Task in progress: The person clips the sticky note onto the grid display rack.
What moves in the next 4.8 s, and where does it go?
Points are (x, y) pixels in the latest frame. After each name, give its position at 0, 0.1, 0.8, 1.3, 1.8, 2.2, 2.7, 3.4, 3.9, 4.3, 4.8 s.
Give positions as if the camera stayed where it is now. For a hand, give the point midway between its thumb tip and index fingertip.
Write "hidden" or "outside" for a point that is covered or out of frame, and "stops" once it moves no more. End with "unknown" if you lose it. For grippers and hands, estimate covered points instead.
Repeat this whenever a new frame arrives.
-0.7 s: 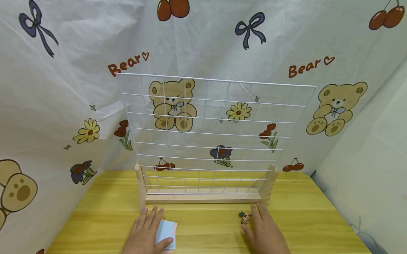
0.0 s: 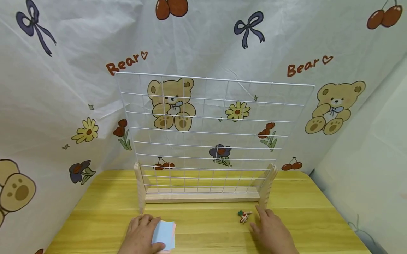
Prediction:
blue sticky note: (163, 235) (163, 235) (162, 235) (163, 239) (162, 240) (165, 238) (163, 237) (166, 222) (165, 216) (167, 216) (170, 208)
wooden clip with red ornament: hidden hidden (263, 220) (263, 220) hidden hidden hidden (258, 228) (258, 227) (258, 224) (256, 223)
left hand: (165, 234) (165, 234) (164, 236) (159, 233) (158, 236) (160, 235) (158, 232) (157, 227) (155, 223) (158, 220) (161, 212)
right hand: (257, 217) (257, 217) (263, 224) (263, 225) (262, 228) (261, 230) (261, 231) (260, 232) (259, 230) (259, 227) (257, 227)

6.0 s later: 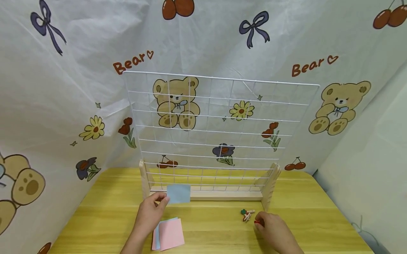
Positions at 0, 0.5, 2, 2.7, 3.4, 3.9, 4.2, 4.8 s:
blue sticky note: (179, 193) (181, 188) (181, 184) stops
wooden clip with red ornament: (257, 222) (257, 223) (243, 210) (232, 202) (222, 196) (212, 191) (208, 189) (200, 183)
left hand: (171, 198) (174, 193) (174, 191) stops
right hand: (258, 226) (258, 226) (245, 211) (234, 203) (224, 199) (216, 192) (211, 190) (203, 185)

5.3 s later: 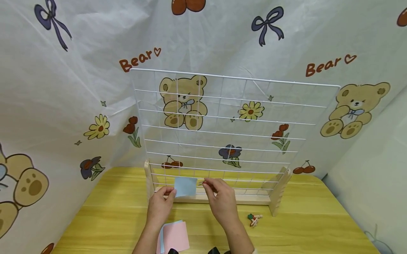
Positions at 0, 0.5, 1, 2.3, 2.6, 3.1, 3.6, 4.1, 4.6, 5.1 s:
wooden clip with red ornament: (202, 183) (196, 179) (195, 179) (192, 178) (192, 178) (192, 177) stops
right hand: (206, 184) (199, 181) (198, 180) (195, 178) (196, 178) (195, 178) (194, 178) (196, 178) stops

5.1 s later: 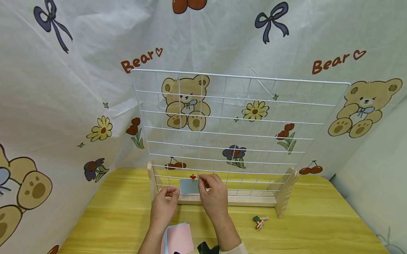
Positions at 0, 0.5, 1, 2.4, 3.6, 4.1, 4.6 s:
left hand: (180, 191) (181, 192) (182, 192) (183, 188) (190, 195) (192, 207) (188, 233)
right hand: (201, 179) (201, 180) (204, 181) (223, 203) (256, 208) (261, 208) (264, 208)

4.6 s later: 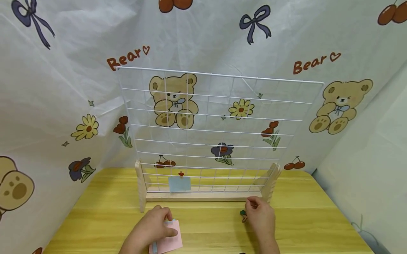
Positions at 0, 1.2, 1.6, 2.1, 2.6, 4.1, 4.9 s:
pink sticky note: (169, 236) (171, 237) (171, 238) (171, 238) (173, 239) (176, 235) (180, 227)
wooden clip with green ornament: (244, 214) (244, 214) (244, 214) (244, 214) (242, 213) (237, 211) (238, 205)
left hand: (177, 229) (173, 238) (174, 235) (176, 237) (178, 229) (180, 223) (182, 216)
right hand: (250, 202) (252, 204) (253, 205) (250, 211) (246, 214) (241, 213) (243, 205)

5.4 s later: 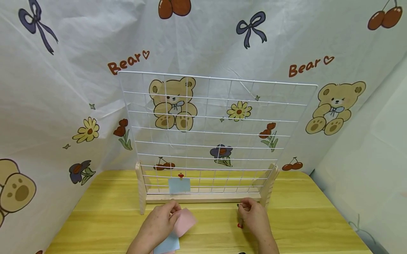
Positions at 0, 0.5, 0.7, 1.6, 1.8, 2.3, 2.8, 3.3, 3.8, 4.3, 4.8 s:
pink sticky note: (183, 222) (184, 218) (185, 217) (187, 212) (186, 211) (190, 205) (198, 201) (202, 194) (205, 190) (208, 186) (208, 179)
wooden clip with green ornament: (238, 205) (238, 206) (237, 205) (233, 198) (231, 196) (232, 195) stops
left hand: (183, 215) (184, 213) (185, 214) (185, 206) (185, 204) (186, 201) (193, 196) (196, 190) (196, 187) (200, 184) (200, 179)
right hand: (242, 207) (241, 208) (240, 206) (235, 200) (234, 198) (235, 197) (236, 196) (236, 196) (235, 195) (236, 195) (238, 193)

